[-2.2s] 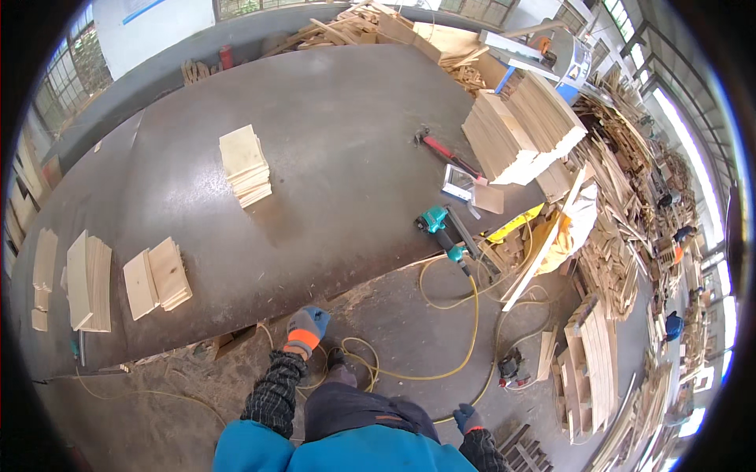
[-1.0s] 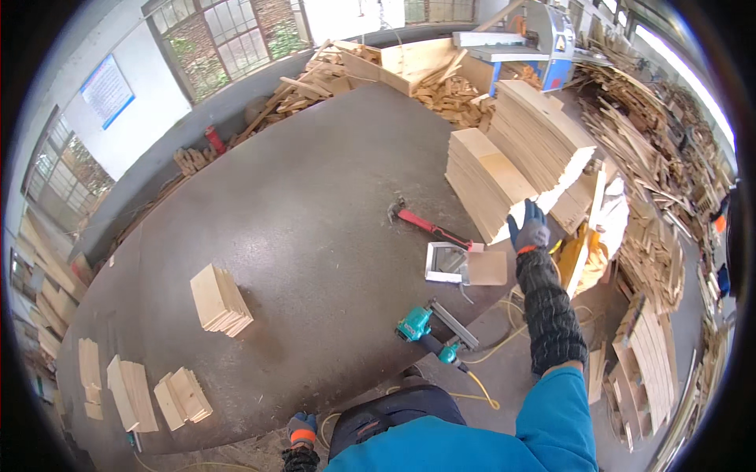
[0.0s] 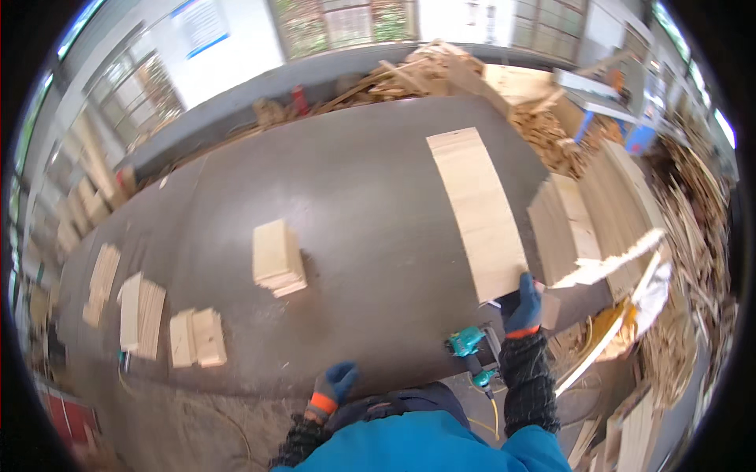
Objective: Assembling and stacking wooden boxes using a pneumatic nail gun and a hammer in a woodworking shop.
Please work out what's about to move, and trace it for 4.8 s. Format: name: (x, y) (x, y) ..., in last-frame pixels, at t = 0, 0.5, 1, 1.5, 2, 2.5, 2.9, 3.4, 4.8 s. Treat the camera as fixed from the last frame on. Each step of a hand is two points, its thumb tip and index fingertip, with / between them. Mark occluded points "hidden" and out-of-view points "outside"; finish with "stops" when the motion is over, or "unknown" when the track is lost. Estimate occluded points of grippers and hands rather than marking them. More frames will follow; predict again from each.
long plywood panel: (480, 210) (304, 298) (314, 291) (314, 292) (310, 294) (300, 299) stops
short plywood board: (209, 336) (209, 336) (209, 336) (207, 331) (229, 339) (318, 366) (338, 359) (323, 355) hidden
left hand: (356, 372)/(357, 365) (324, 346)/(324, 334) (250, 350)/(231, 348) (227, 346)/(208, 345) (222, 359)/(230, 352) (315, 383)/(315, 372) (332, 368)/(329, 360) (322, 359)/(311, 344) (312, 361)/(302, 347)
right hand: (531, 274)/(514, 266) (357, 329)/(348, 334) (356, 328)/(354, 328) (356, 329)/(353, 329) (352, 330)/(350, 330) (336, 344)/(339, 330) (336, 346)/(338, 324) (340, 345)/(341, 318) (345, 348)/(338, 331)

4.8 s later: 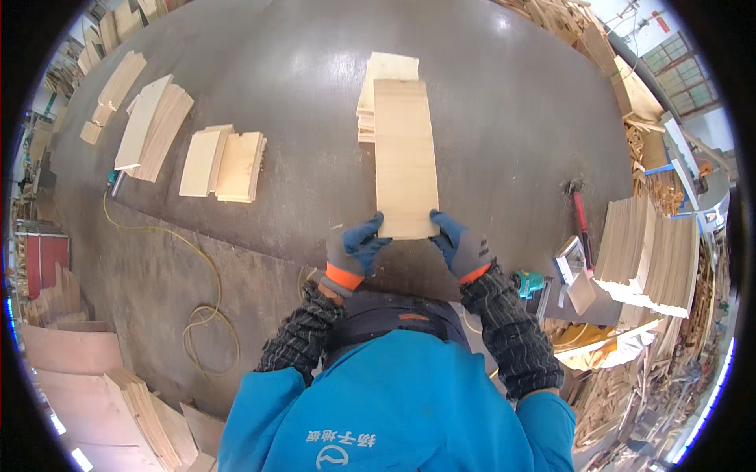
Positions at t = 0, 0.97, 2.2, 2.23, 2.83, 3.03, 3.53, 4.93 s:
right hand: (437, 238)/(438, 215) (436, 239)/(437, 223) (440, 240)/(441, 238) (439, 241)/(441, 239) (440, 242)/(441, 237) (441, 239)/(442, 234) (440, 239)/(445, 239) (439, 241)/(440, 228)

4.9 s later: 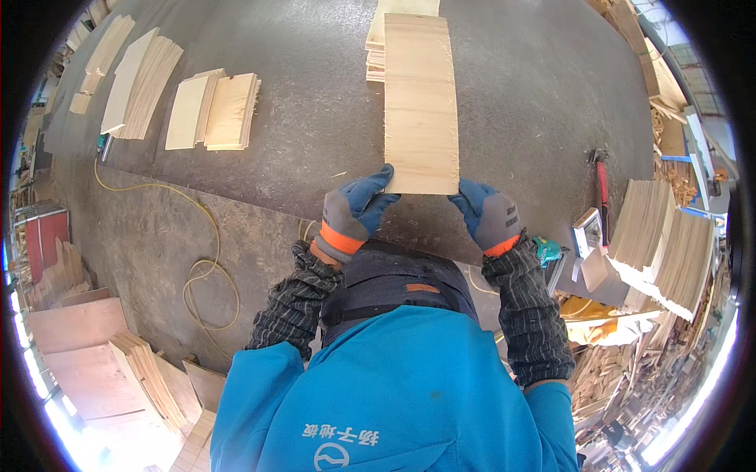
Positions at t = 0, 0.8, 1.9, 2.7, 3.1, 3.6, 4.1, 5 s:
right hand: (456, 198)/(457, 182) (455, 195)/(458, 188) (457, 201)/(453, 185) (460, 203)/(456, 187) (458, 201)/(457, 189) (460, 208)/(456, 197) (454, 202)/(459, 200) (451, 205)/(461, 207)

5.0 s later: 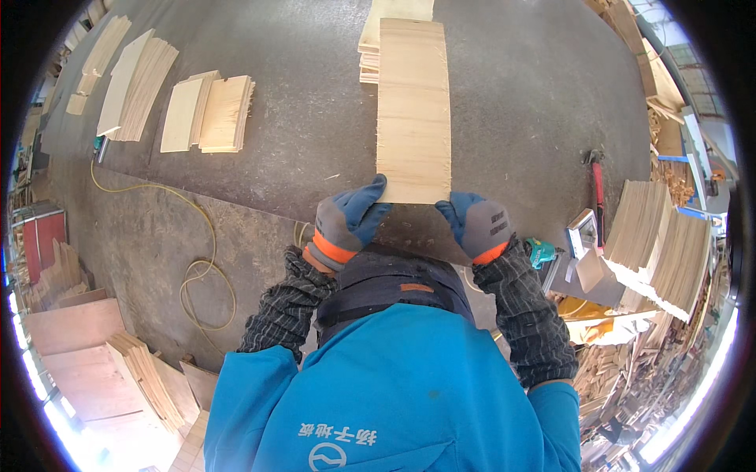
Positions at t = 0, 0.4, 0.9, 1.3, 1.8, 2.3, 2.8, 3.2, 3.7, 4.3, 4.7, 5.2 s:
teal pneumatic nail gun: (542, 256) (542, 256) (542, 256) (542, 256) (542, 256) (538, 260) (540, 269) (539, 262) (492, 249) (489, 247) (490, 249) (520, 260)
left hand: (387, 205)/(384, 181) (388, 205)/(384, 181) (389, 209)/(384, 180) (422, 213)/(426, 179) (419, 207)/(429, 188) (420, 210)/(426, 189) (417, 210)/(421, 190) (419, 213)/(429, 193) stops
right hand: (444, 208)/(454, 210) (441, 211)/(457, 208) (440, 215)/(453, 205) (446, 213)/(456, 203) (458, 215)/(457, 202) (519, 273)/(544, 259) (528, 280)/(539, 268) (522, 299)/(522, 292) (473, 291)/(471, 295) (467, 288)/(467, 293) (469, 292)/(469, 288) (491, 296)/(487, 292)

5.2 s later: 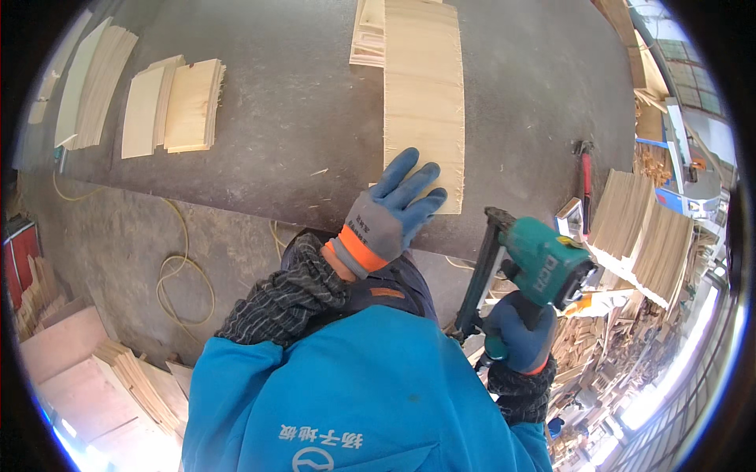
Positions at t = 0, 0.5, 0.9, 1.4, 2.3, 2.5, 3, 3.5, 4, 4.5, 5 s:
teal pneumatic nail gun: (532, 271) (511, 273) (479, 268) (449, 255) (446, 258) (460, 258) (468, 257) (483, 262) (487, 258) (526, 257) (513, 223)
left hand: (423, 219)/(439, 198) (393, 226)/(391, 186) (393, 212)/(393, 195) (391, 215)/(396, 196) (391, 217)/(396, 198) (395, 214)/(397, 196) (394, 216)/(395, 196) (395, 214)/(396, 195) (394, 214)/(396, 195) (392, 214)/(391, 193) (406, 169)/(388, 137)
right hand: (505, 308)/(499, 303) (494, 310)/(486, 308) (459, 310)/(459, 304) (438, 302)/(438, 300) (438, 302)/(437, 301) (447, 301)/(445, 300) (455, 299)/(454, 301) (467, 302)/(464, 293) (473, 298)/(468, 268) (502, 288)/(502, 275) (507, 240)/(526, 218)

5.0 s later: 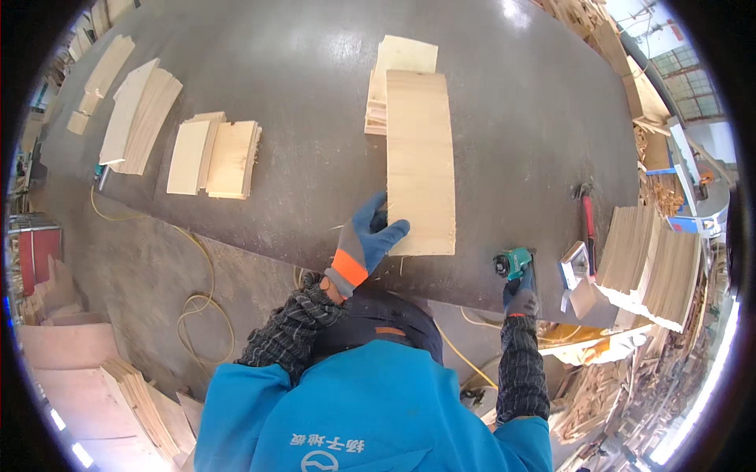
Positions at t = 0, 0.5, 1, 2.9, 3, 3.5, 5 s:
long plywood panel: (421, 162) (512, 181) (524, 262) (510, 201) (507, 189) (497, 185) (484, 190)
short plywood board: (232, 158) (232, 158) (232, 158) (396, 230) (417, 247) (445, 264) hidden
teal pneumatic nail gun: (515, 269) (536, 273) stops
left hand: (407, 222)/(394, 195) (440, 240)/(449, 211) (448, 230)/(462, 207) (361, 245)/(368, 240) (381, 251)/(388, 246) (428, 258)/(436, 245) (432, 269)/(440, 256)
right hand: (512, 287)/(530, 265) (545, 266)/(543, 242) (597, 284)/(590, 270) (517, 288)/(505, 265) (511, 272)/(499, 253) (493, 259)/(503, 244) (478, 287)/(491, 263)

